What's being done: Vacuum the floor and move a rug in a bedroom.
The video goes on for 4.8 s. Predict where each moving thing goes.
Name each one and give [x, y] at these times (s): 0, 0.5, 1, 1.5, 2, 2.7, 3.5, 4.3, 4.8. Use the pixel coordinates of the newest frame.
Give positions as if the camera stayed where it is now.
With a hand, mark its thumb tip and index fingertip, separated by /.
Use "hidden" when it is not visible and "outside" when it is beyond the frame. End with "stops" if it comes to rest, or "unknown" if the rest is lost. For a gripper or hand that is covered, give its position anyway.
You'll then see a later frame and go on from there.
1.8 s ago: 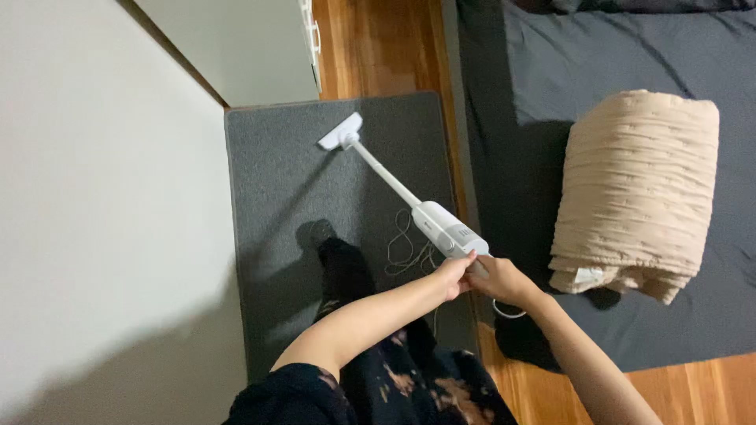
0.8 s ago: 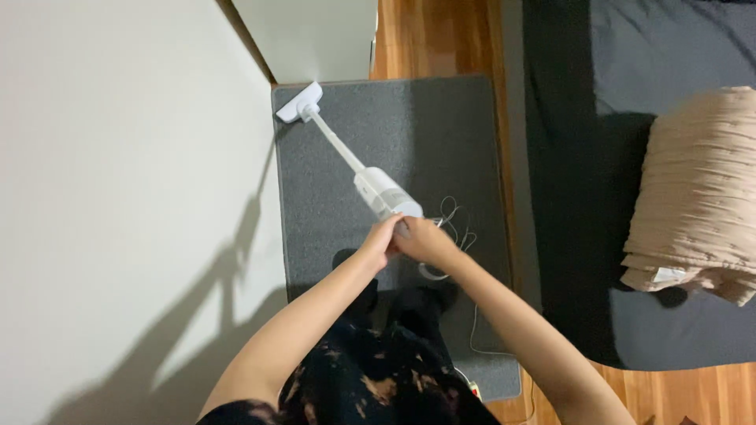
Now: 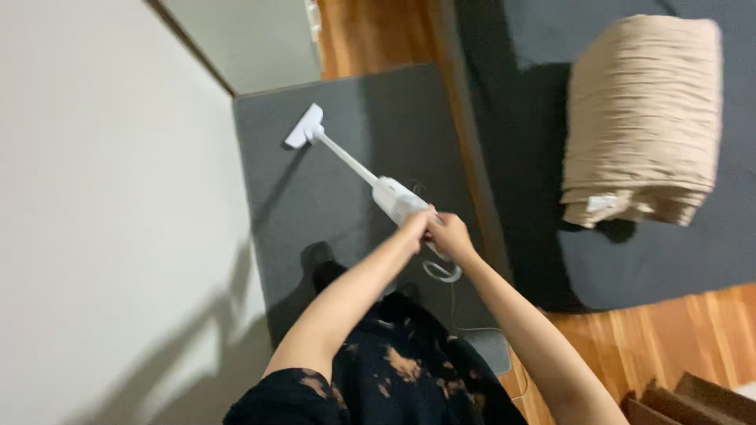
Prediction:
white stick vacuum cleaner: [385, 190] [439, 192] [428, 152] [450, 159] [464, 238] [489, 337] [374, 220] [418, 215] [512, 212]
left hand: [434, 205]/[437, 215] [480, 224]/[480, 232] [470, 192]/[466, 205] [484, 204]/[483, 215] [500, 280]/[498, 285] [548, 388]/[546, 394] [435, 233]/[451, 236] [462, 210]/[467, 209] [590, 200]/[600, 200]
right hand: [428, 219]/[427, 223] [477, 232]/[470, 236] [464, 191]/[458, 195] [474, 197]/[467, 205] [493, 287]/[481, 291] [534, 421]/[530, 421] [423, 259]/[432, 250] [481, 234]/[482, 228] [617, 227]/[610, 226]

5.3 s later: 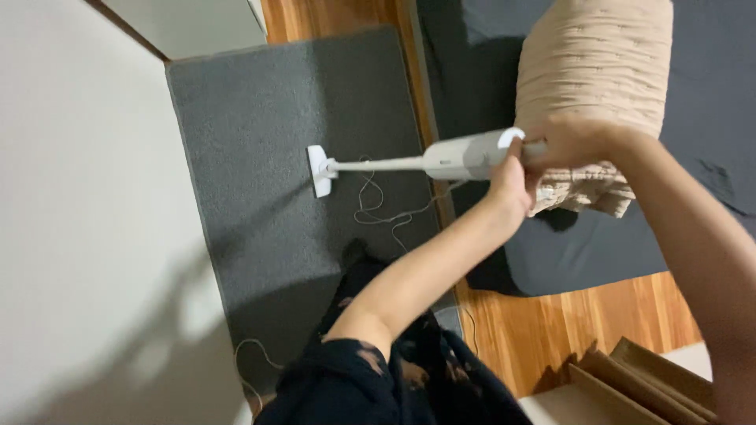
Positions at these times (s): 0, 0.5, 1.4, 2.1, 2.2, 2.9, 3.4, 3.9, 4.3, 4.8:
white stick vacuum cleaner: [433, 162] [307, 188] [467, 191] [386, 223] [387, 222] [458, 171] [356, 133] [303, 38] outside outside
left hand: [516, 140]/[533, 147] [369, 170]/[381, 172] [531, 176]/[542, 170] [413, 220]/[422, 214] [414, 213]/[422, 209] [504, 181]/[506, 187] [363, 163]/[371, 161] [295, 90]/[304, 89] [295, 1]/[306, 11] outside
right hand: [525, 162]/[530, 159] [368, 190]/[371, 190] [568, 199]/[551, 186] [451, 240]/[447, 229] [448, 237]/[448, 226] [513, 195]/[514, 205] [363, 156]/[367, 164] [325, 68]/[332, 80] outside outside

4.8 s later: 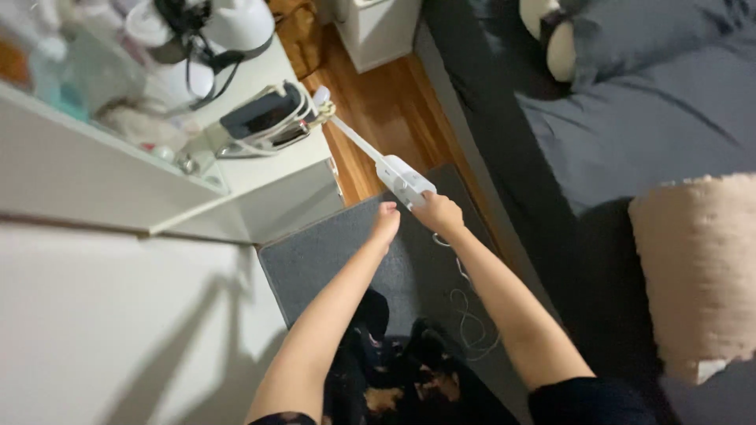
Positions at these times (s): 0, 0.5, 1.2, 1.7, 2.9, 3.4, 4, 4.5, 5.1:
white stick vacuum cleaner: [390, 170] [415, 194] [444, 120] [500, 19] outside [585, 52] [683, 320] outside outside
left hand: [399, 213]/[399, 208] [441, 228]/[441, 211] [485, 137]/[493, 113] [536, 5]/outside outside [655, 73]/[638, 78] outside outside outside
right hand: [411, 208]/[423, 199] [448, 231]/[460, 228] [494, 128]/[505, 125] outside outside [628, 104]/[649, 106] [662, 345]/[741, 389] outside outside

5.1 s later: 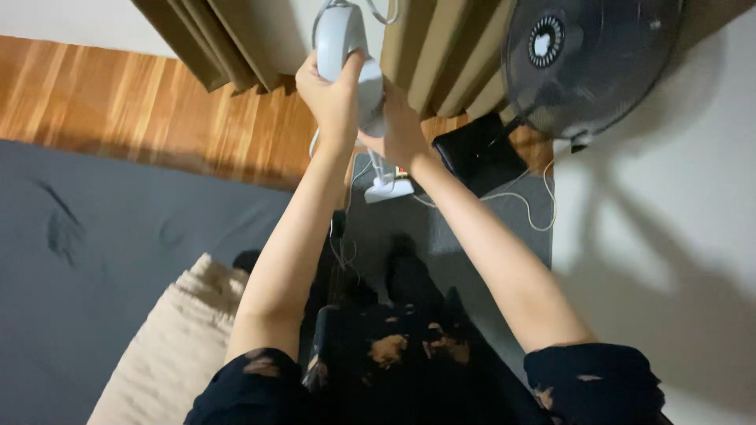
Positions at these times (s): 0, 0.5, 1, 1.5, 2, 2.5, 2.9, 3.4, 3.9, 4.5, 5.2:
white stick vacuum cleaner: [371, 116] [346, 11] [356, 6] outside outside outside outside outside outside outside [359, 133]
left hand: [358, 55]/[354, 57] outside outside outside outside outside outside outside outside outside [459, 134]/[448, 116]
right hand: [353, 130]/[381, 73] outside outside outside outside outside outside outside outside outside [509, 137]/[514, 120]

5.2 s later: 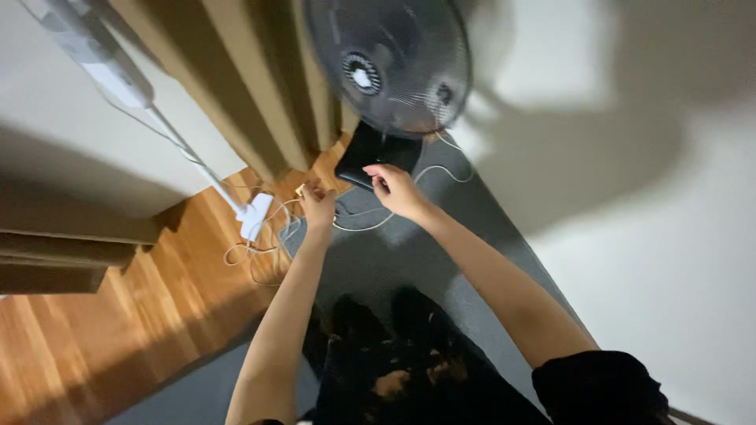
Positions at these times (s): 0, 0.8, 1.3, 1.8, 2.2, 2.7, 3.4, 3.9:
gray rectangular rug: [413, 266] [413, 266] [413, 266] [413, 266] [413, 266] [413, 266] [413, 266] outside
left hand: [334, 189]/[313, 179] [497, 384]/[473, 367] outside outside outside outside outside outside
right hand: [374, 180]/[367, 164] [529, 347]/[520, 336] outside outside outside outside outside outside

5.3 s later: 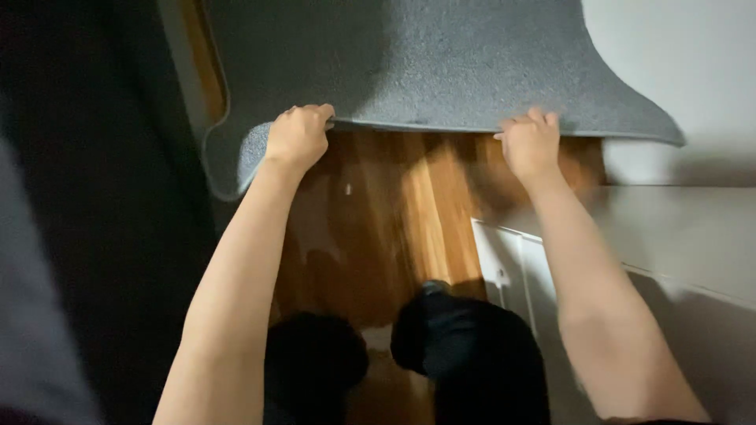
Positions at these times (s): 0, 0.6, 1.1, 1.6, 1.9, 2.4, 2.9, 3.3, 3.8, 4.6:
gray rectangular rug: [408, 59] [377, 76] [377, 33] outside outside outside outside outside outside outside
left hand: [320, 121]/[325, 118] [328, 166]/[340, 162] [331, 28]/[339, 24] outside outside outside outside outside outside outside
right hand: [499, 132]/[503, 131] [487, 158]/[487, 149] [480, 42]/[503, 49] outside outside outside outside outside outside outside

